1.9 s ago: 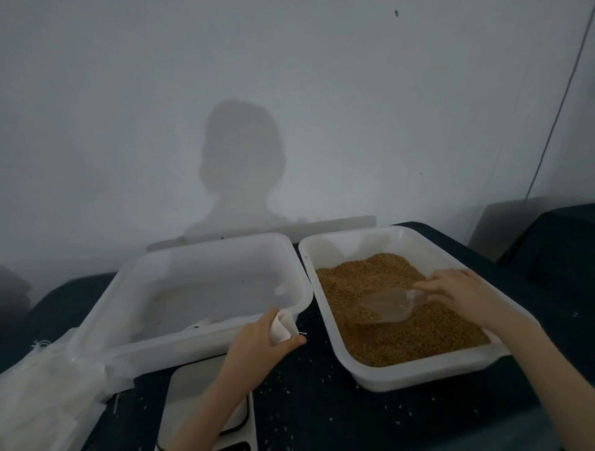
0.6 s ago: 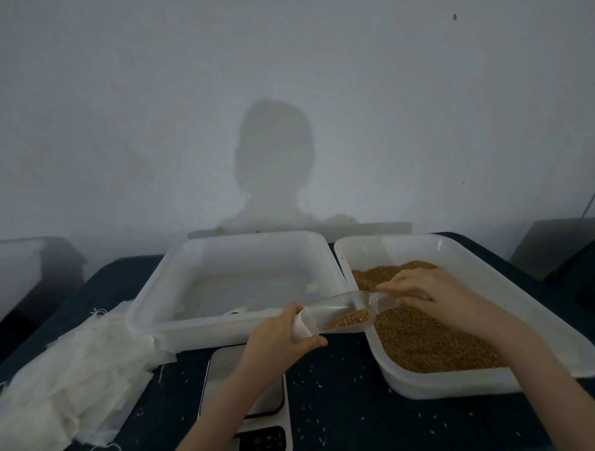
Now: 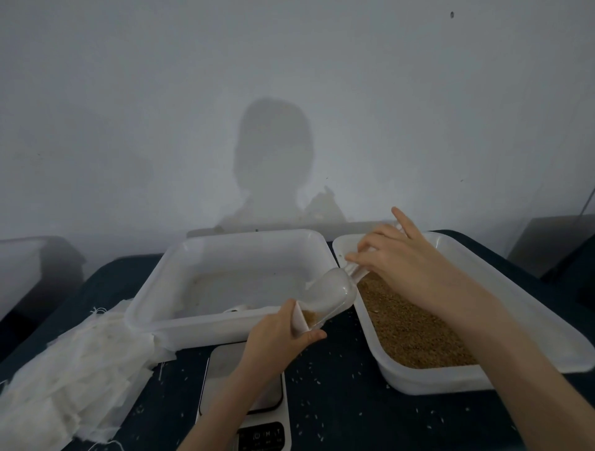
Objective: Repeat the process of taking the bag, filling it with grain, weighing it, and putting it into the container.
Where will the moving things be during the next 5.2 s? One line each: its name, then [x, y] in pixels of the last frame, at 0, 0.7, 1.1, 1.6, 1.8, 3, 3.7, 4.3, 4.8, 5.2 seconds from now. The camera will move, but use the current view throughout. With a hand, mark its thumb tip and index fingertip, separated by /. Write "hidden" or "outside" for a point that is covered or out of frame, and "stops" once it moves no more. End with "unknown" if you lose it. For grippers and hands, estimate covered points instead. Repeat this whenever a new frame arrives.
clear plastic scoop: [332, 292] [349, 304] [390, 297] [384, 312] [372, 322] stops
small white drawstring bag: [302, 320] [299, 311] [275, 320] [261, 352] [250, 360] [232, 367] [232, 367] [214, 368] [237, 338] [274, 268]
left hand: [327, 333]/[300, 318] [317, 312]/[308, 305] [286, 316]/[281, 326] [272, 341]/[273, 334] [254, 338]/[260, 332] [172, 351]/[192, 353] [172, 353]/[191, 358] [175, 354]/[191, 359] stops
right hand: [376, 260]/[342, 249] [392, 296]/[373, 285] [425, 306]/[415, 294] [411, 328]/[415, 335] [375, 299]/[375, 293] [303, 334]/[294, 338] [300, 335]/[291, 342] [190, 382]/[197, 344] [230, 322]/[228, 324] [275, 257]/[273, 266]

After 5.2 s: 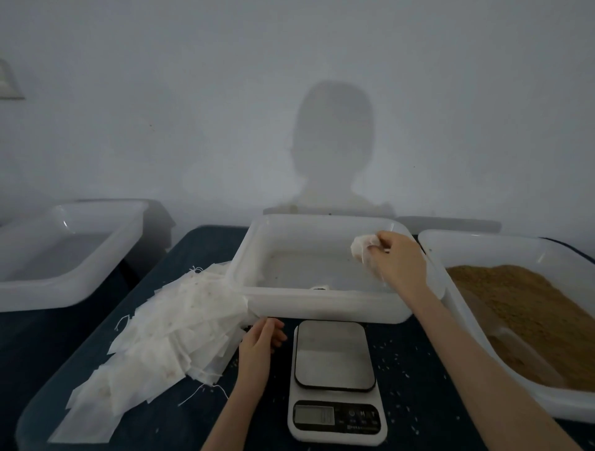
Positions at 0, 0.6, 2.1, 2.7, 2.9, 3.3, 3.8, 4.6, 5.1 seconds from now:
small white drawstring bag: [366, 253] [348, 286] hidden [344, 288] stops
small white drawstring bag: hidden hidden [322, 288] [353, 323] [362, 326] [357, 320] [368, 319] [402, 321] [412, 315]
left hand: [270, 323]/[283, 329] [272, 325]/[285, 332] [295, 279]/[303, 288] [330, 312]/[318, 284] [393, 365]/[369, 279] [369, 335]/[367, 299] [380, 332]/[373, 296] [402, 333]/[399, 316] [414, 331]/[409, 317]
right hand: [373, 242]/[370, 251] [357, 279]/[349, 287] [334, 299]/[329, 303] [366, 309]/[357, 312] [355, 306]/[362, 303] [371, 311]/[371, 309] [373, 325]/[381, 322] [404, 328]/[404, 331] [473, 290]/[469, 290]

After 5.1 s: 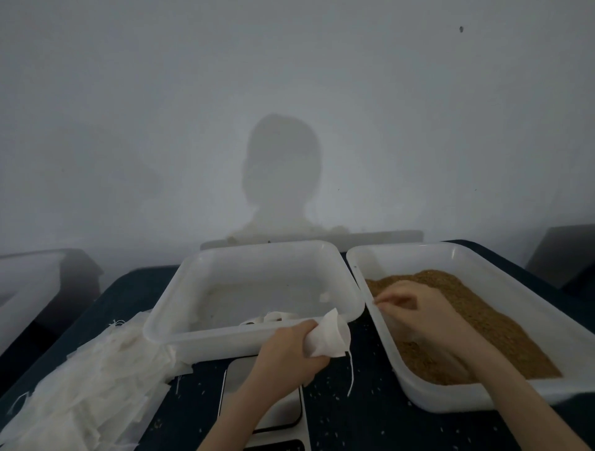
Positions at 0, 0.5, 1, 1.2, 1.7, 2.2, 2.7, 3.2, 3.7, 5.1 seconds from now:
clear plastic scoop: [409, 337] [409, 327] [446, 337] [441, 347] [427, 318] [423, 309] [369, 330] [357, 335] [342, 344] [330, 299]
small white drawstring bag: [328, 338] [345, 339] [343, 341] [346, 343] [342, 343] [336, 342] [305, 336] [304, 344] [299, 351] [303, 339]
left hand: [330, 353]/[327, 339] [346, 353]/[342, 346] [343, 353]/[341, 347] [347, 357]/[344, 351] [343, 359]/[340, 346] [336, 356]/[335, 347] [312, 354]/[304, 340] [307, 356]/[301, 343] [322, 375]/[307, 330] [329, 339]/[311, 325]
right hand: [376, 304]/[372, 305] [432, 355]/[436, 348] [488, 324]/[472, 324] [489, 338]/[460, 343] [480, 341]/[457, 327] [473, 336]/[451, 319] [424, 336]/[397, 327] [410, 335]/[383, 325] [394, 337]/[362, 331] [375, 253]/[333, 260]

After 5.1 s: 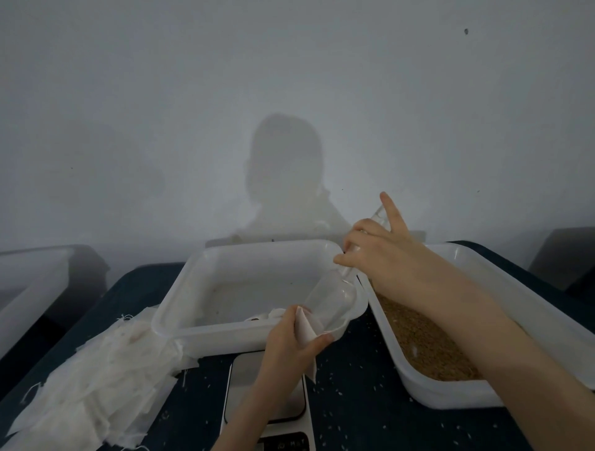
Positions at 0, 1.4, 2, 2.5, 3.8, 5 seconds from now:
clear plastic scoop: [336, 296] [440, 347] [435, 349] stops
small white drawstring bag: [308, 335] [313, 327] [273, 376] [266, 372] [270, 353] [287, 313]
left hand: [333, 335]/[316, 321] [321, 303]/[325, 310] [265, 359]/[271, 352] [205, 368]/[215, 363] [198, 382]/[208, 379] [193, 375]/[200, 366]
right hand: [380, 251]/[339, 258] [462, 342]/[448, 326] [309, 342]/[297, 344] [314, 359]/[305, 360] [256, 330]/[248, 328] [284, 300]/[277, 306]

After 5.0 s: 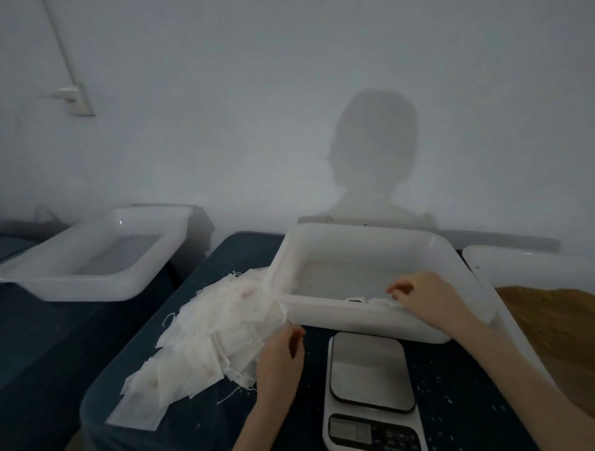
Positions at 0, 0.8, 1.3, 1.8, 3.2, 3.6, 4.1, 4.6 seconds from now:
small white drawstring bag: [394, 302] [408, 304] stops
small white drawstring bag: hidden [245, 294] [256, 296] [337, 323] [376, 381] [376, 384] [384, 354] [379, 336]
left hand: [299, 339]/[305, 333] [231, 298]/[235, 298] [230, 292]/[241, 291] [315, 315]/[325, 314] [383, 350]/[377, 343] [392, 362]/[390, 357] [385, 337]/[382, 334] [401, 349]/[391, 307]
right hand: [394, 289]/[385, 293] [362, 366]/[351, 373] [324, 341]/[314, 331] [355, 317]/[346, 330] [378, 340]/[385, 359] [379, 341]/[378, 362] [384, 335]/[370, 334] [386, 344]/[375, 337]

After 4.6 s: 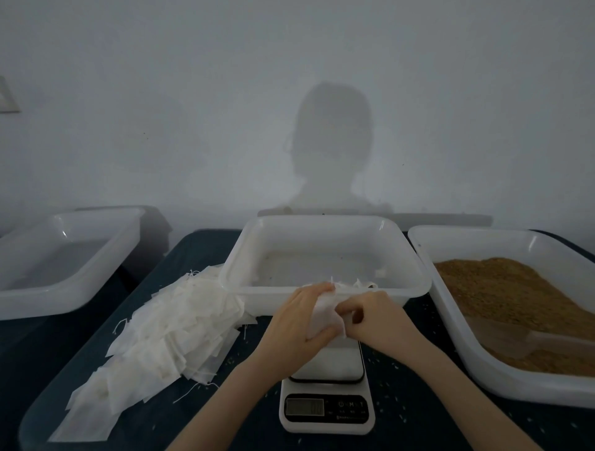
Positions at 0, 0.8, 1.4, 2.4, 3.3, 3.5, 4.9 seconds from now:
clear plastic scoop: [514, 339] [514, 339] [514, 339] [504, 337] [513, 337] [506, 317] [454, 307]
small white drawstring bag: [326, 316] [331, 314] [348, 315] [422, 316] [411, 317] stops
left hand: [344, 325]/[337, 288] [335, 323]/[333, 309] [363, 334]/[353, 296] [428, 329]/[428, 300] [419, 330]/[423, 316] [415, 331]/[420, 317] [427, 340]/[411, 296]
right hand: [333, 323]/[324, 318] [339, 302]/[337, 305] [351, 309]/[343, 310] [526, 356]/[515, 337] [548, 346]/[535, 340] [544, 332]/[526, 322] [477, 309]/[467, 295]

